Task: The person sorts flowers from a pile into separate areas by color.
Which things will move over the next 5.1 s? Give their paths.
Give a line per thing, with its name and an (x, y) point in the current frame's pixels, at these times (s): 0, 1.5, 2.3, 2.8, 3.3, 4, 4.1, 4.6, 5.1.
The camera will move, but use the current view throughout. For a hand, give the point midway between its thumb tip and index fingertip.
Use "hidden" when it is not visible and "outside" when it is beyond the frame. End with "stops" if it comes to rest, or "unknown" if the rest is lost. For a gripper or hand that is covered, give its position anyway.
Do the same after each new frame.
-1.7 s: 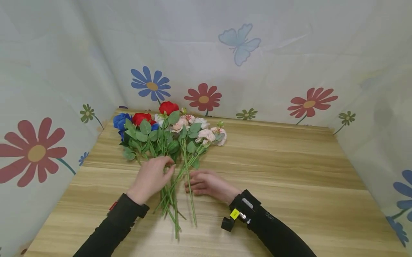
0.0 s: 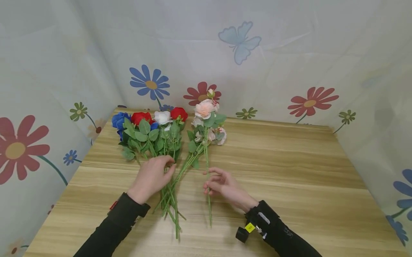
pink flower stem: (207, 143) (280, 147) (314, 155) (316, 155) (317, 156) stops
left hand: (180, 164) (213, 165) (211, 166) (211, 166) (210, 166) (204, 165) (202, 166) (187, 165) (171, 167)
right hand: (208, 177) (281, 180) (321, 181) (327, 179) unknown

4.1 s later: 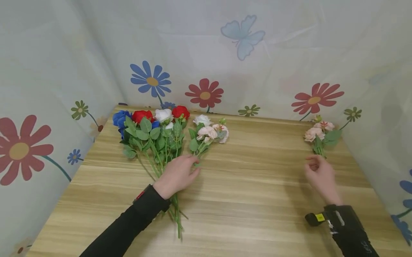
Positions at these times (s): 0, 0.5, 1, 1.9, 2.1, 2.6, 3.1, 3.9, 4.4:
red rose: (152, 142) (152, 142) (152, 142) (152, 142) (152, 142) (151, 141) (153, 136) (172, 120) (193, 119)
left hand: (204, 165) (189, 164) (172, 167) (169, 173) (170, 173) (174, 165) (176, 163) (191, 158) (206, 159)
right hand: (306, 161) (251, 160) (221, 169) (206, 174) (206, 174) (208, 174) (210, 173) (218, 172) (215, 174)

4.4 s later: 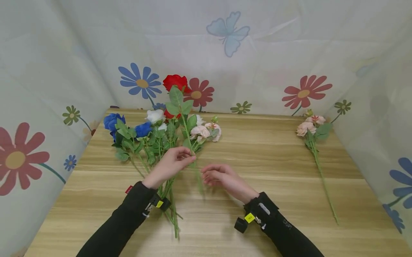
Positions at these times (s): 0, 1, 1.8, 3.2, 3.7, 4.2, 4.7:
red rose: (183, 119) (203, 124) (244, 132) (280, 143) stops
left hand: (199, 157) (209, 157) (187, 151) (176, 156) stops
right hand: (208, 172) (209, 177) (246, 179) (288, 177) (285, 169) (284, 170) (275, 160)

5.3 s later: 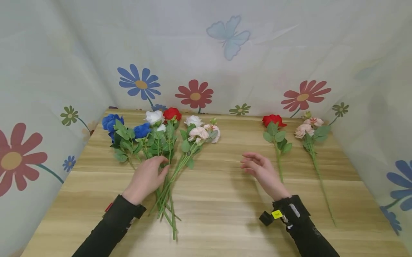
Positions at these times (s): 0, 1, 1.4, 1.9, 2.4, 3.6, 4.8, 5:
left hand: (173, 164) (168, 168) (166, 171) (154, 178) (154, 177) (141, 184) (147, 177) (144, 172)
right hand: (246, 157) (220, 156) (213, 158) (203, 161) (199, 163) stops

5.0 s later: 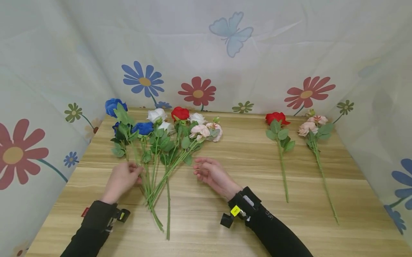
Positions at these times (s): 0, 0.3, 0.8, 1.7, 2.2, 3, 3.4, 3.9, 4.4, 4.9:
blue rose: (129, 136) (124, 126) (143, 111) (190, 120) (204, 122) (223, 126) (237, 131) (244, 142) stops
left hand: (148, 169) (143, 159) (158, 148) (201, 151) (211, 154) (210, 152) (200, 152) (195, 154) (192, 154) (186, 154)
right hand: (200, 163) (200, 163) (205, 161) (209, 167) (207, 176) (220, 178) (238, 182) (247, 186) (253, 177) (250, 173)

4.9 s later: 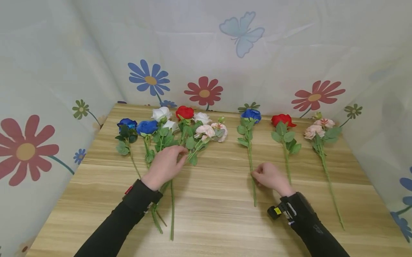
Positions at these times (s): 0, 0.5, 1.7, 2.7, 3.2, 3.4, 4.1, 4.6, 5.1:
pair of pale pink flowers: (196, 147) (196, 147) (196, 147) (186, 148) (174, 147) (174, 147) (177, 149) (181, 151) (191, 149)
bunch of mixed roses: (162, 145) (162, 145) (162, 145) (159, 146) (147, 147) stops
left hand: (191, 154) (189, 156) (184, 169) (174, 170) (161, 170) (161, 172) (173, 170) (179, 176) (188, 173)
right hand: (255, 175) (252, 175) (226, 158) (224, 160) stops

